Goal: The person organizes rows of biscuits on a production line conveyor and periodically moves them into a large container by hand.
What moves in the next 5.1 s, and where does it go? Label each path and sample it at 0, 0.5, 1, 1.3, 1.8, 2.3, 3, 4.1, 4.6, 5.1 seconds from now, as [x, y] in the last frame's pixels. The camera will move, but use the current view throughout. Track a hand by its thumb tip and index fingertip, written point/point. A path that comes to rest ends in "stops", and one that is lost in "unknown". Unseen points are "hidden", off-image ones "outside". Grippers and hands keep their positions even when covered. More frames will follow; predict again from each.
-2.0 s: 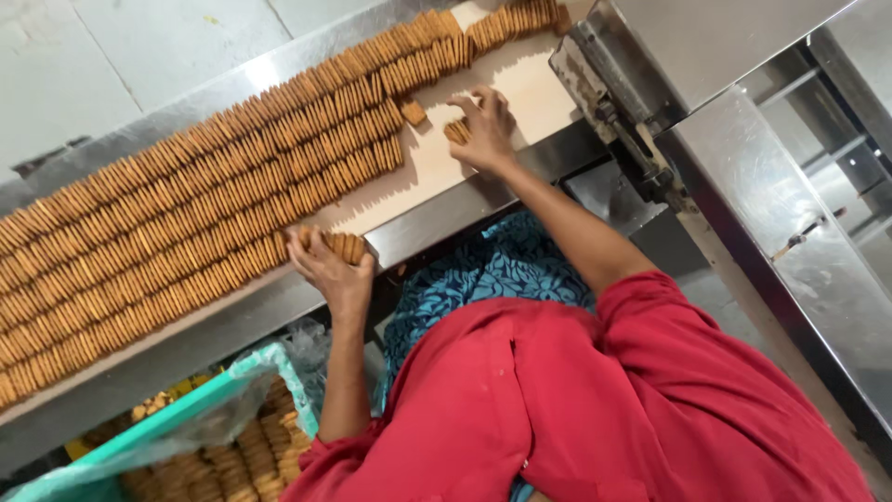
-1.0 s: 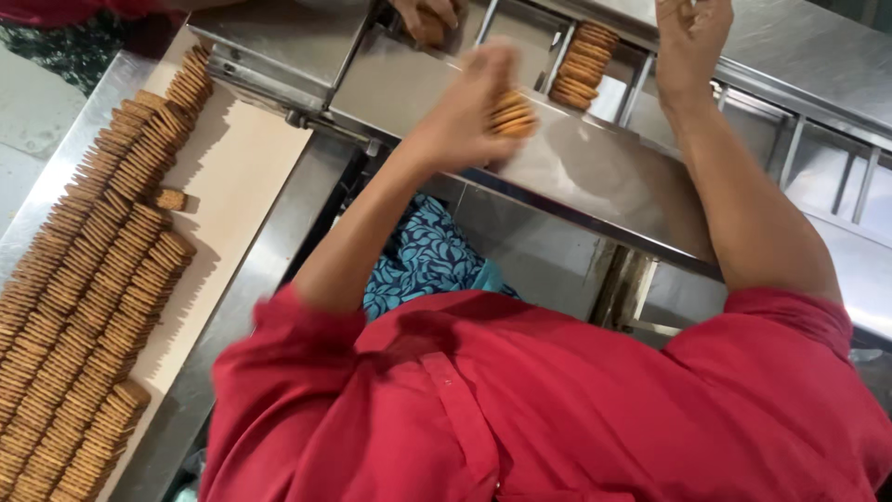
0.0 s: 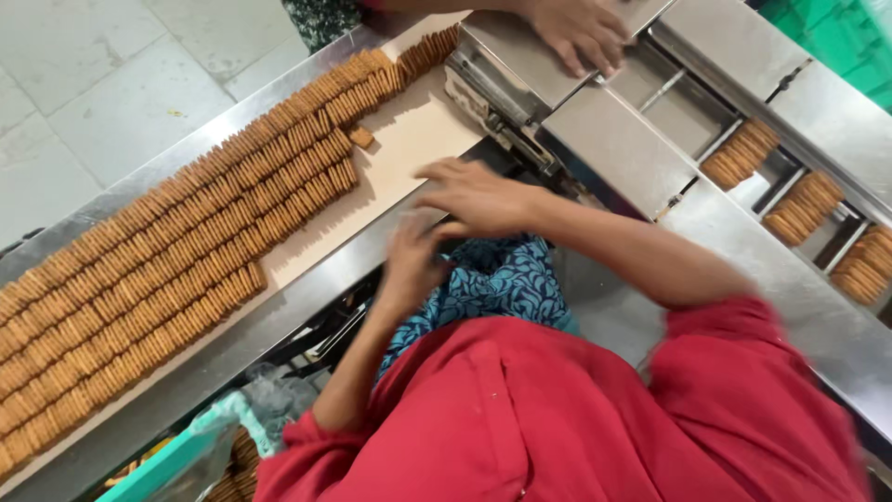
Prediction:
small stack of biscuits: [240, 284] [209, 273] [239, 275] [257, 249] [455, 174] [755, 126] hidden hidden hidden hidden
small stack of biscuits: [334, 179] [307, 164] [342, 170] [386, 185] [743, 132] [771, 200] hidden hidden hidden hidden
small stack of biscuits: hidden hidden hidden hidden hidden hidden [279, 197] [314, 225] [537, 95] [723, 84]
small stack of biscuits: hidden hidden hidden hidden hidden hidden [328, 113] [373, 164] [729, 75] [771, 152]
left hand: [439, 268]/[446, 242] [250, 262]/[174, 266] [289, 281]/[240, 258] [294, 258]/[251, 233] [457, 189]/[402, 125] [734, 182]/[767, 112] [333, 173]/[298, 160] [330, 223]/[290, 194] [563, 132]/[519, 42] [630, 143]/[645, 80]
right hand: [437, 241]/[413, 202] [308, 193]/[303, 149] [338, 195]/[328, 165] [395, 209]/[380, 180] [722, 158]/[744, 98] [808, 124]/[820, 107] [364, 149]/[350, 108] [377, 192]/[361, 159] [719, 100]/[792, 14] [774, 51]/[781, 55]

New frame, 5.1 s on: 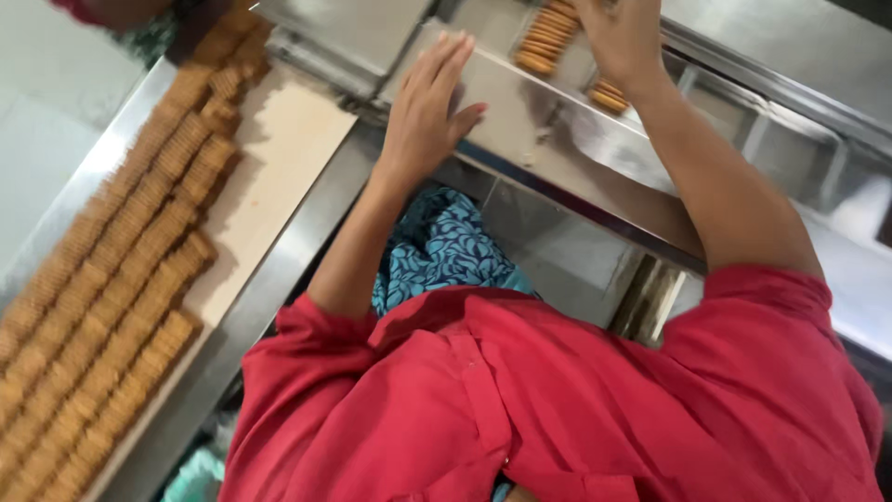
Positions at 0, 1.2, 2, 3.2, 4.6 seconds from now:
small stack of biscuits: hidden [186, 339] [621, 215] hidden hidden
small stack of biscuits: hidden [220, 267] [883, 241] hidden hidden
left hand: [475, 113]/[463, 50] [227, 338]/[165, 328] [621, 246]/[646, 157] [341, 293]/[328, 264] [238, 339]/[180, 323]
right hand: outside [234, 287]/[202, 260] [888, 245]/outside [348, 302]/[329, 288] [280, 273]/[257, 240]

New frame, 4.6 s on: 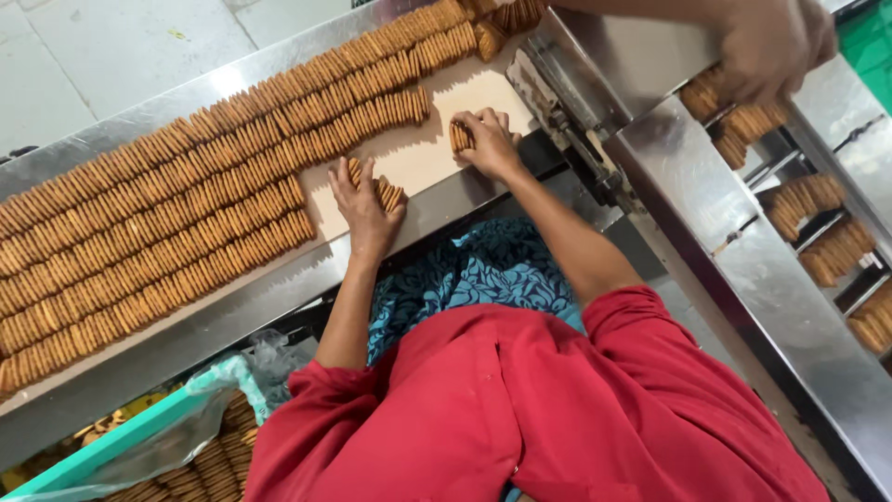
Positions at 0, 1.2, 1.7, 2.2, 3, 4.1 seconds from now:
small stack of biscuits: [376, 187] [360, 175] [522, 223] [714, 344] [861, 394] [859, 358]
left hand: [403, 200]/[371, 160] [395, 198]/[349, 158] [532, 265]/[514, 182] [714, 376]/[778, 299] [688, 327]/[747, 273] [702, 328]/[744, 288]
right hand: [456, 160]/[454, 121] outside unknown

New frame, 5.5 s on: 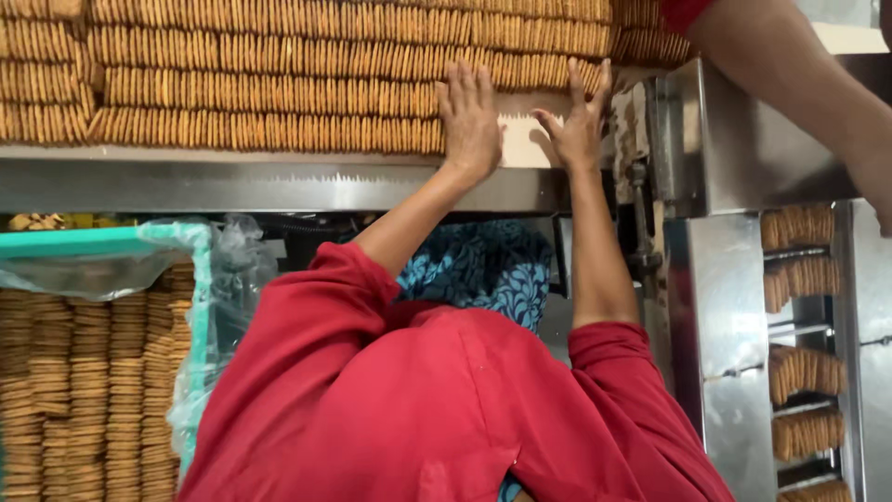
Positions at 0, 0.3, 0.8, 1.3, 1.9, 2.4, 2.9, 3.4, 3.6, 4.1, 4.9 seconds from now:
long row of biscuits: [537, 72] [519, 74] [520, 94] [531, 96] [537, 94] [500, 149] [376, 390] outside outside hidden hidden
left hand: [506, 125]/[478, 67] [482, 89]/[468, 38] [497, 99]/[505, 57] [497, 109]/[515, 62] [504, 91]/[519, 67] [484, 165]/[482, 133] [366, 410]/[341, 394] outside outside outside [556, 153]/[552, 101]
right hand: [529, 113]/[575, 61] [535, 111]/[562, 67] [533, 128]/[560, 86] [536, 129]/[566, 85] [541, 127]/[571, 96] [520, 178]/[567, 134] [419, 375]/[390, 353] outside [335, 480]/[317, 450] [413, 390]/[399, 394] [642, 136]/[655, 119]

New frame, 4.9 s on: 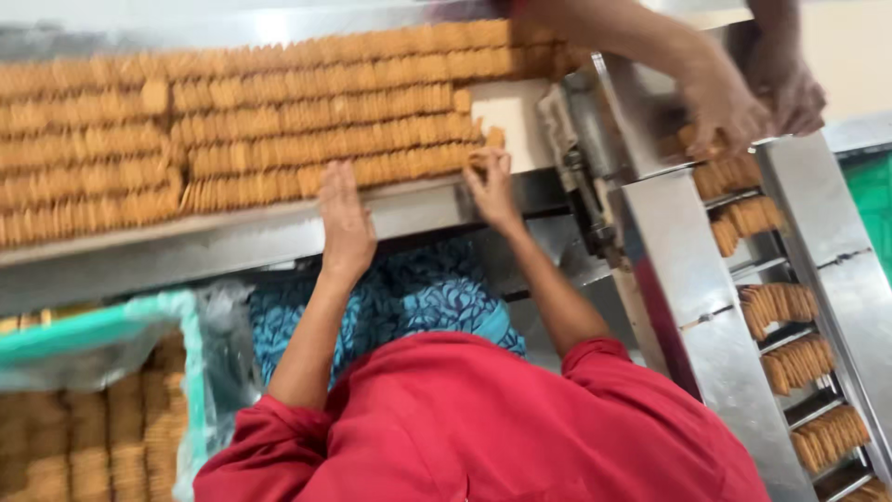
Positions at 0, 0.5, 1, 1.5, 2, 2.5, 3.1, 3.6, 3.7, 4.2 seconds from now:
long row of biscuits: [407, 165] [428, 156] [453, 162] [424, 193] [233, 455] outside hidden hidden hidden hidden
small stack of biscuits: hidden hidden hidden hidden hidden hidden hidden [572, 119] [576, 124] [625, 186]
small stack of biscuits: hidden hidden hidden hidden hidden hidden hidden [441, 178] [441, 178] [464, 184]
left hand: [363, 205]/[337, 162] [388, 192]/[364, 150] [425, 202]/[407, 150] [405, 218]/[390, 190] [254, 464]/[206, 460] outside [136, 482]/outside [399, 275]/[380, 263] [480, 235]/[470, 221] [497, 179]/[494, 168]
right hand: [468, 171]/[476, 154] [464, 184]/[469, 141] [476, 183]/[477, 142] [450, 207]/[443, 170] [280, 419]/[226, 413] outside [432, 282]/[429, 267] [559, 153]/[589, 114] [559, 158]/[585, 117] [607, 196]/[624, 173]

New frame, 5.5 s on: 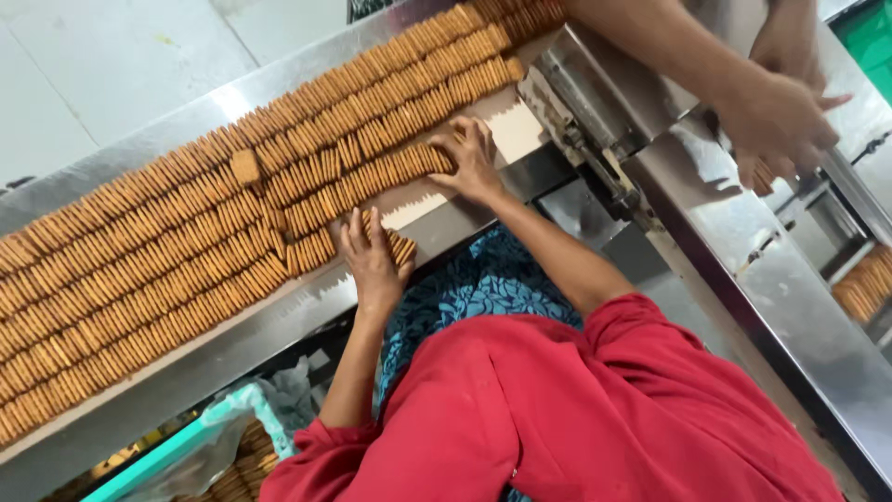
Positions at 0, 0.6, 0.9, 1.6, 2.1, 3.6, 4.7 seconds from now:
small stack of biscuits: [390, 244] [519, 176] [774, 138] hidden hidden hidden hidden
small stack of biscuits: [438, 158] [757, 124] [827, 150] hidden hidden hidden hidden
small stack of biscuits: hidden hidden [489, 152] [406, 172] [433, 211] [833, 230] hidden
small stack of biscuits: hidden hidden hidden [458, 91] [449, 127] [889, 297] hidden
small stack of biscuits: hidden hidden hidden hidden hidden [385, 255] [352, 287]
left hand: [412, 263]/[373, 211] [551, 199]/[512, 135] [763, 159]/[800, 85] [466, 172]/[443, 150] [449, 221]/[414, 185] [767, 305]/[816, 273] [383, 278]/[316, 280]
right hand: [437, 180]/[436, 144] [737, 151]/[753, 105] [853, 143]/outside [454, 139]/[435, 89] [434, 162]/[428, 121] [793, 294]/[802, 282] [423, 233]/[417, 201]

